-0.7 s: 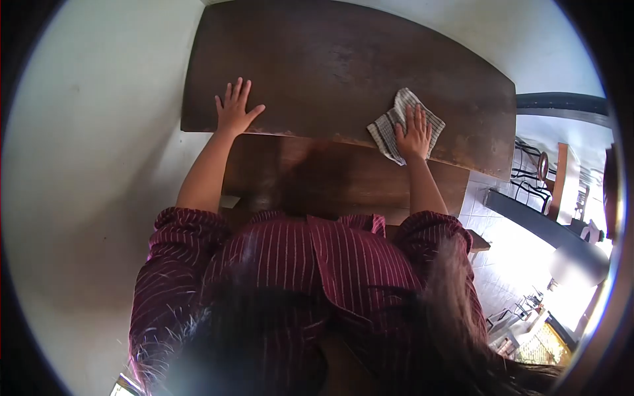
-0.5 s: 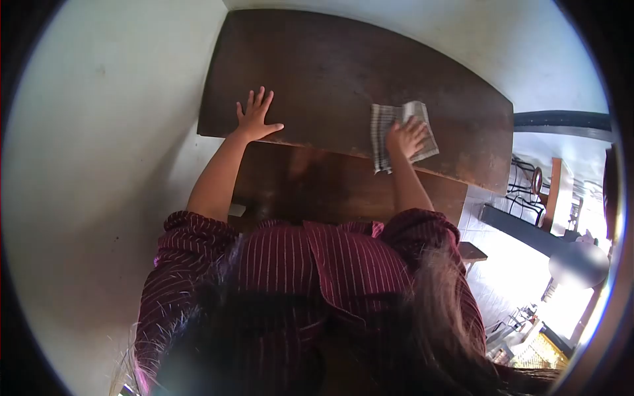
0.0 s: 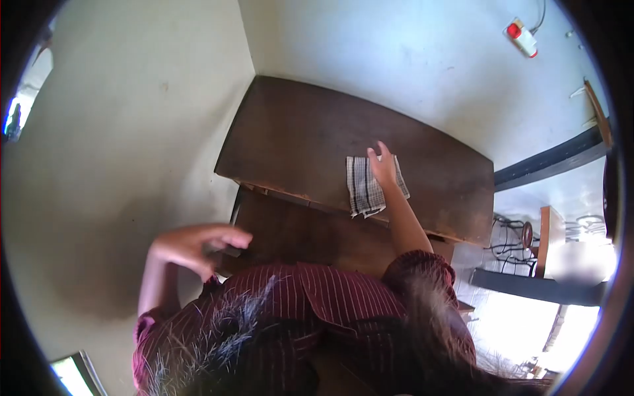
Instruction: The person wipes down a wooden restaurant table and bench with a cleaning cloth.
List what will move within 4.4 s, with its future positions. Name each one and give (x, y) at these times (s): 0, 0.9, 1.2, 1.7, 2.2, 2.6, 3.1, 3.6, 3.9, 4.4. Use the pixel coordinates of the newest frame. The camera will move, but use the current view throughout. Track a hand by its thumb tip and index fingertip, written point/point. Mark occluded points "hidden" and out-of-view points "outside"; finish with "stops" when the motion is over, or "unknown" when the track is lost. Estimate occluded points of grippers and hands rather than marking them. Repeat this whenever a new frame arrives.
small purple candy wrapper: hidden hidden hidden hidden hidden (239, 366) (218, 365) (210, 349) (196, 321) (153, 266)
left hand: (221, 283)/(250, 236) (298, 313)/(306, 296) (304, 324)/(311, 309) (297, 350)/(301, 336) (285, 355)/(290, 336) (250, 355)/(255, 345) (222, 368)/(214, 356) (212, 353)/(213, 348) (188, 320)/(190, 311) (147, 261)/(152, 256)
right hand: (366, 150)/(374, 143) (287, 325)/(284, 315) (313, 360)/(308, 353) (298, 374)/(301, 369) (284, 376)/(285, 373) (246, 395)/(237, 390) (224, 371)/(219, 363) (215, 354)/(214, 351) (195, 335)/(202, 324) (236, 328)/(233, 322)

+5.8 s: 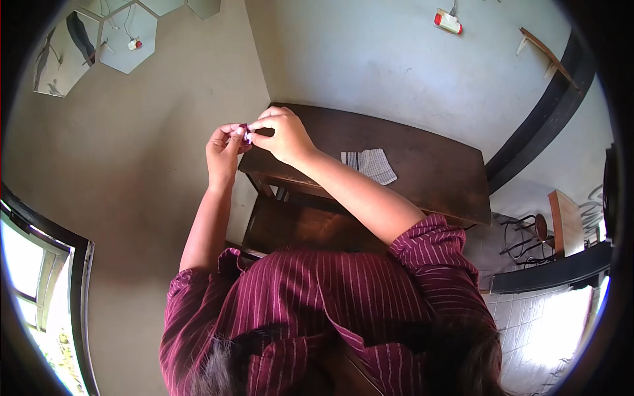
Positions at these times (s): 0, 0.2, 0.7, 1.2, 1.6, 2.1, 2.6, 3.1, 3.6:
small purple candy wrapper: (245, 135) (250, 136) (263, 138) (276, 132) (272, 152) (288, 191) (157, 213) hidden hidden
left hand: (238, 127)/(242, 125) (244, 129)/(247, 128) (254, 137)/(258, 135) (271, 134)/(265, 126) (265, 150)/(260, 153) (289, 190)/(288, 186) (151, 217)/(151, 216) (57, 341)/(50, 335) unknown
right hand: (254, 135)/(253, 127) (256, 137)/(258, 130) (271, 139)/(270, 133) (288, 138)/(289, 132) (282, 153)/(283, 150) (282, 161)/(280, 158) unknown

